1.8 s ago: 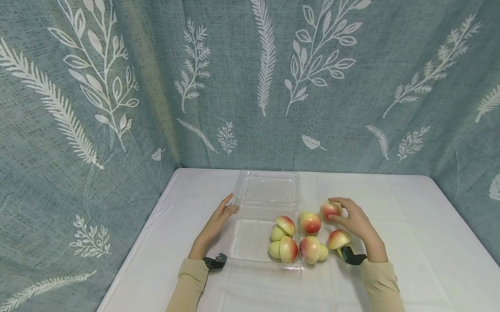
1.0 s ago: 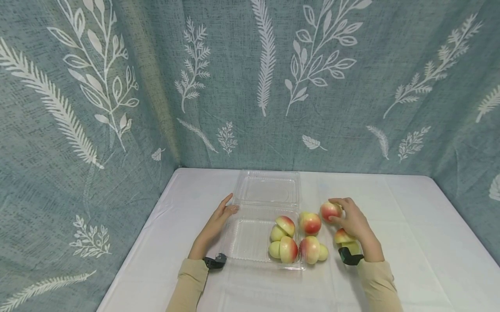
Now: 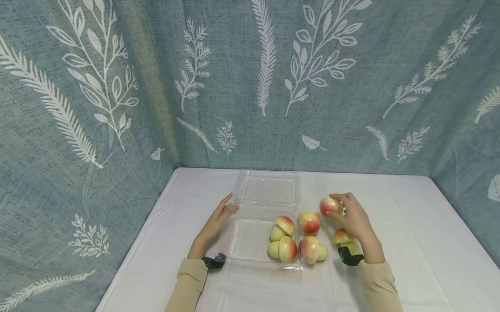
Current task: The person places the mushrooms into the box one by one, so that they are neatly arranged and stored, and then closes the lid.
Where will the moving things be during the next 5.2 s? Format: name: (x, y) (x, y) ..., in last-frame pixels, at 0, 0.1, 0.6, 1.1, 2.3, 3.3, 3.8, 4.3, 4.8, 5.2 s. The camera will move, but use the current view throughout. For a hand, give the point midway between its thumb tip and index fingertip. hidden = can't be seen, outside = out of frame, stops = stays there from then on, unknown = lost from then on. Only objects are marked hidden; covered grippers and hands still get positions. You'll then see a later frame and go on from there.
red and yellow toy mushroom: (331, 207) (330, 206) (329, 204) (328, 203) (311, 207) (291, 215) (283, 219) (275, 225) (270, 231) (266, 237)
right hand: (316, 203) (316, 202) (314, 200) (313, 199) (295, 204) (275, 210) (268, 214) (260, 221) (255, 227) (251, 232)

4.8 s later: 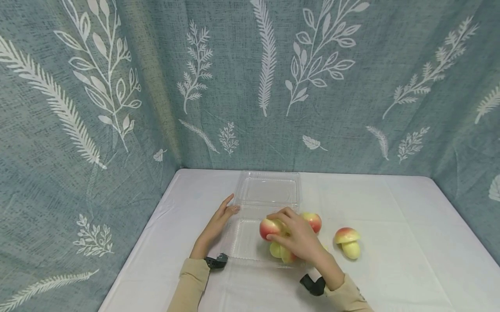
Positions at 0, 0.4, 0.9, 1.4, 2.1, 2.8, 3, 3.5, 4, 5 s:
red and yellow toy mushroom: (271, 229) (267, 235) (265, 240) (263, 244) (261, 248) stops
right hand: (257, 226) (252, 231) (250, 235) (249, 240) (247, 244) (248, 245) (249, 245) (249, 245) (251, 240) (259, 234)

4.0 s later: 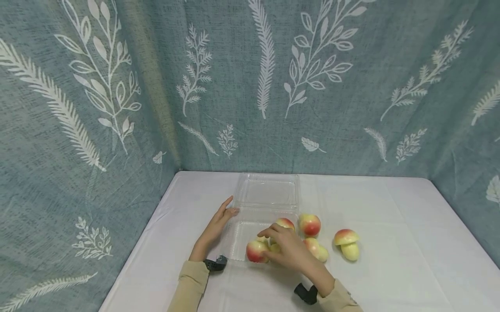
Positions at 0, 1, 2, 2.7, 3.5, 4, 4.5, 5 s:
right hand: (250, 242) (259, 236) (273, 230) (287, 228) (300, 227) (308, 227) (316, 227) (325, 234)

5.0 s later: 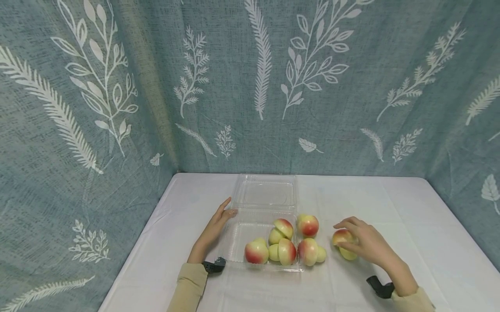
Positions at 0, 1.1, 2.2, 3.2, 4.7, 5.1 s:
red and yellow toy mushroom: (345, 244) (344, 243) (338, 231) (324, 221) (286, 219) (279, 220)
right hand: (323, 233) (327, 235) (324, 224) (310, 214) (274, 216) (266, 218)

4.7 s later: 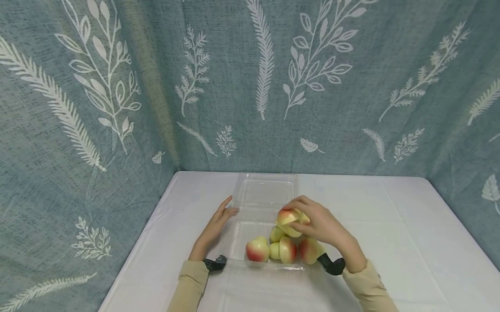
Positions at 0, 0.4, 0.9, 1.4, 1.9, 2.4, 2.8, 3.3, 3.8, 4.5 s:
red and yellow toy mushroom: (290, 222) (282, 223) (275, 223) (270, 223) (267, 223) (264, 224) (265, 224) (265, 227) stops
right hand: (275, 216) (267, 218) (260, 218) (255, 217) (252, 217) (250, 218) (251, 219) stops

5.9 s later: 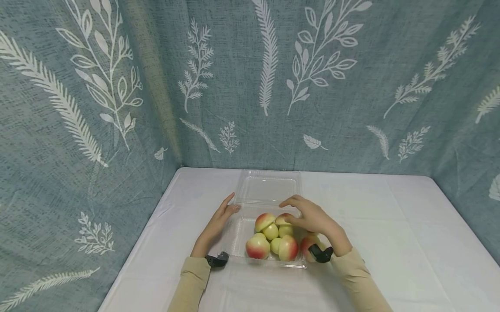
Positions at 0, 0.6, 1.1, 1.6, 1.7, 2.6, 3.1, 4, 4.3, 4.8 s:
red and yellow toy mushroom: (312, 221) (312, 221) (312, 221) (312, 221) (312, 221) (311, 222) (315, 218) (314, 211) (309, 210) (299, 209)
right hand: (272, 211) (283, 210) (294, 211) (301, 213) (301, 214) (302, 218) (305, 215) (303, 209) (298, 208) (288, 208)

